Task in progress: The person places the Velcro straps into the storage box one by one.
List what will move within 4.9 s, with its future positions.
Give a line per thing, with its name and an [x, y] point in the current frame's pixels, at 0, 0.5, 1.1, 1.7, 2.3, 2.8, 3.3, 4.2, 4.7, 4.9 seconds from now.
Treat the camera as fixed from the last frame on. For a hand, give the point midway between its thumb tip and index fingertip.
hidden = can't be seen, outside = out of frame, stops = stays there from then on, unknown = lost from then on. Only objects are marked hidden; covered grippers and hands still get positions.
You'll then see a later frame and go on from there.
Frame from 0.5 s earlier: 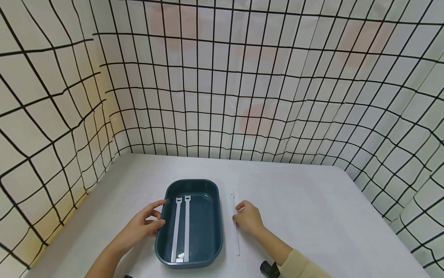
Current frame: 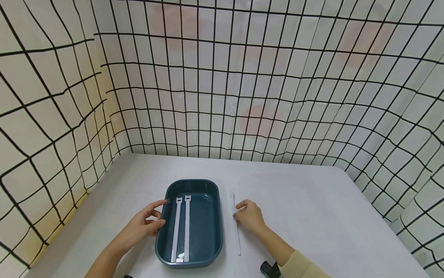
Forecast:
white Velcro strap: [237, 222] [236, 216] [233, 211] [224, 211] [211, 211] [206, 211] [201, 211] [189, 215] stops
right hand: [238, 212] [238, 208] [235, 201] [227, 202] [215, 200] [209, 200] [205, 200] [193, 205] [193, 207] [193, 209]

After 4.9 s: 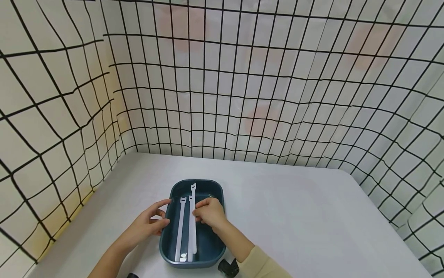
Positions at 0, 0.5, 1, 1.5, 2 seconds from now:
white Velcro strap: [194, 218] [194, 221] [195, 225] stops
right hand: [197, 209] [199, 213] [200, 216] stops

